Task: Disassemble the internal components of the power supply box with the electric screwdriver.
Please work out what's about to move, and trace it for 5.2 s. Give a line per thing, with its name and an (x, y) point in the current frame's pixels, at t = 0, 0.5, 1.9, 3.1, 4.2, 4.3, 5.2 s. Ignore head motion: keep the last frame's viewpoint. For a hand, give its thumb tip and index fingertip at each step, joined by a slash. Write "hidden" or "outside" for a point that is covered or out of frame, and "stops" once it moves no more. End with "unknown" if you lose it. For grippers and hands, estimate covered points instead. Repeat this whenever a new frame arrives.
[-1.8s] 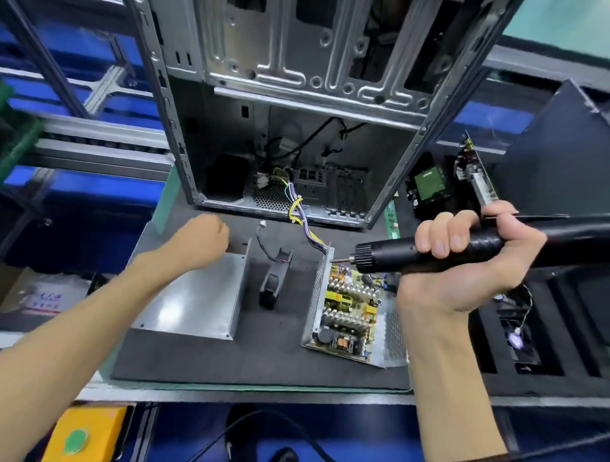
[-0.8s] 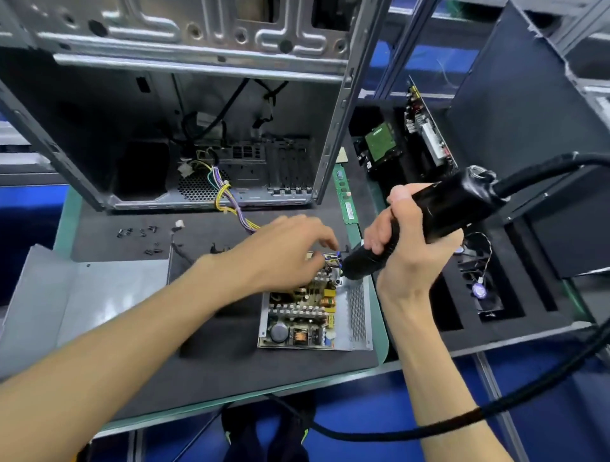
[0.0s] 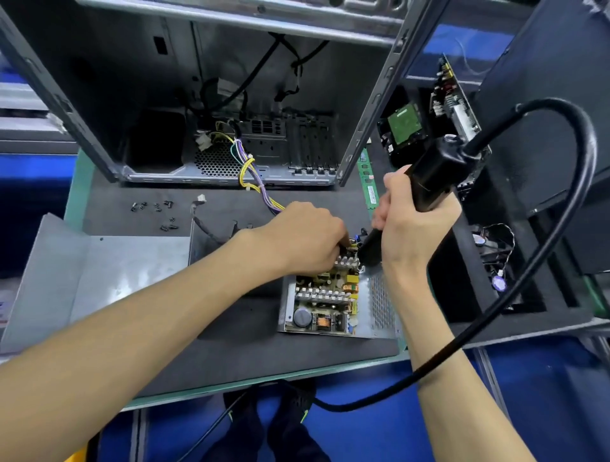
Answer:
black electric screwdriver: (421, 192) (418, 200) (419, 218) (496, 212) (438, 226) (438, 221) (422, 218)
left hand: (334, 238)/(345, 235) (335, 238)/(343, 231) (338, 219)/(353, 219) (372, 248)/(360, 234) (365, 241)/(351, 237) (360, 244)/(349, 234) (363, 246)/(349, 231)
right hand: (388, 173)/(390, 193) (381, 187)/(383, 202) (390, 201)/(384, 207) (459, 189)/(462, 197) (404, 207)/(398, 210) (407, 199)/(400, 207) (392, 199)/(392, 214)

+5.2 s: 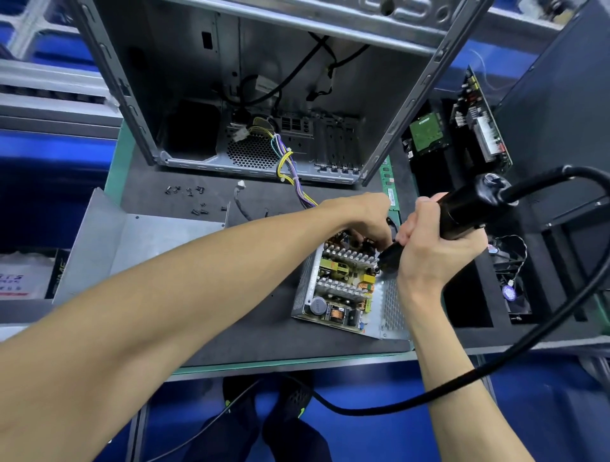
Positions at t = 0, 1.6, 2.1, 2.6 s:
black electric screwdriver: (448, 217) hidden hidden (544, 175)
perforated metal power supply base: (381, 299) (394, 287) stops
left hand: (382, 244)/(371, 229) (312, 130)/(287, 159) (201, 194)/(217, 204) (330, 157)/(342, 168)

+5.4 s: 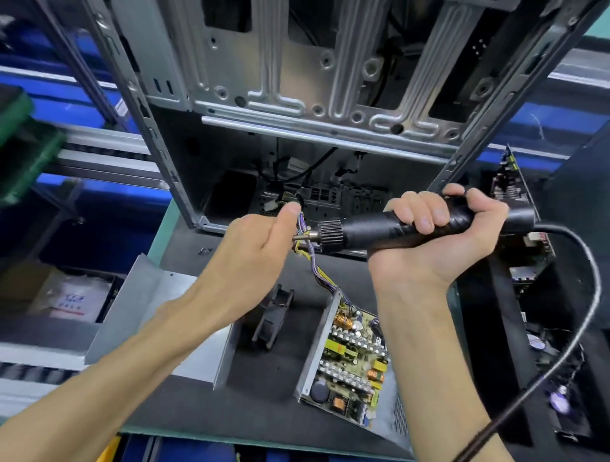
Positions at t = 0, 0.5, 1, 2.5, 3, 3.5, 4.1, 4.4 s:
black electric screwdriver: hidden hidden (473, 238) (470, 262) (487, 268) (455, 250) (466, 251) (467, 252)
perforated metal power supply base: (389, 400) (389, 400) (389, 400) (389, 400) (389, 400) (401, 386) stops
left hand: (298, 204)/(262, 249) (294, 233)/(259, 251) (225, 209)/(200, 233) (346, 265)/(347, 269) (365, 324)/(354, 284) (350, 354)/(339, 297) (374, 267)/(360, 266) (376, 405)/(331, 344)

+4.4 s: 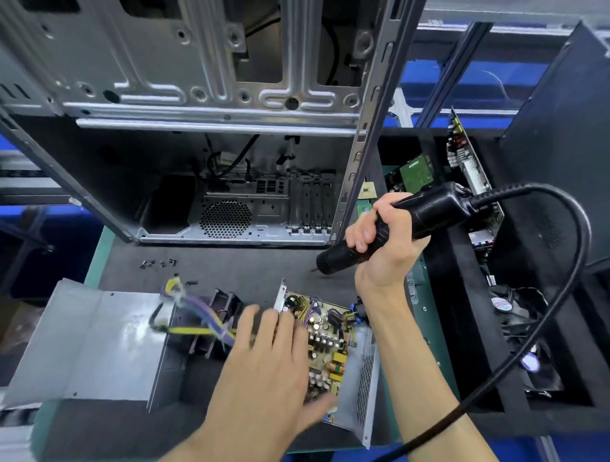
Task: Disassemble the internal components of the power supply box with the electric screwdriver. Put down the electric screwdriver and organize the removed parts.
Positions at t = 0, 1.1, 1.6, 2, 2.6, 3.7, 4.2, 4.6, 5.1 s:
black electric screwdriver: (396, 227) (435, 243) (402, 237) (381, 237) (510, 371) outside outside outside hidden
power supply circuit board with wires: (318, 354) (296, 343) (298, 346) (302, 343) (283, 344) (283, 344) (283, 344) (283, 344) (294, 354)
perforated metal power supply base: (355, 377) (309, 382) (305, 387) (306, 387) (302, 378) stops
left hand: (328, 399)/(277, 343) (307, 335)/(283, 295) (303, 323)/(286, 314) (296, 320)/(289, 311) (295, 324)/(319, 311) outside outside outside (246, 372)/(300, 322)
right hand: (377, 206)/(376, 210) (404, 216)/(403, 219) (374, 220)/(372, 222) (355, 224)/(355, 229) (485, 265)/(458, 259) outside outside outside (322, 347)/(390, 321)

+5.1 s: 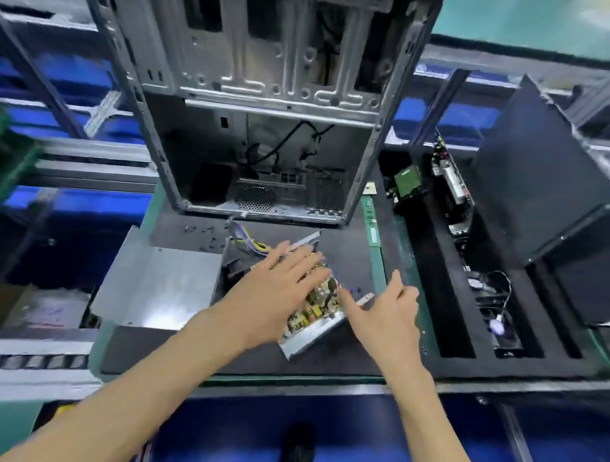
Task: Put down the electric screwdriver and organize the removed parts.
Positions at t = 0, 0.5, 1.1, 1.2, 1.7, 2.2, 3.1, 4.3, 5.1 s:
power supply circuit board with wires: (311, 305) (319, 303) (349, 276) (347, 275) (349, 229) (356, 242) (357, 256) (301, 274) (297, 275)
perforated metal power supply base: (316, 328) (350, 316) (381, 273) (380, 273) (327, 288) (372, 276) (444, 359) (363, 285) (364, 283)
left hand: (280, 303)/(324, 264) (315, 308)/(332, 271) (370, 290)/(346, 241) (363, 292)/(343, 250) (359, 245)/(341, 212) (355, 244)/(357, 211) (372, 258)/(346, 227) (312, 282)/(306, 243) (88, 294)/(98, 315)
right hand: (339, 288)/(389, 276) (374, 262)/(370, 277) (390, 237)/(379, 236) (387, 235)/(379, 234) (373, 237)/(354, 250) (395, 235)/(384, 239) (487, 299)/(454, 301) (409, 247)/(402, 262) (408, 247)/(392, 247)

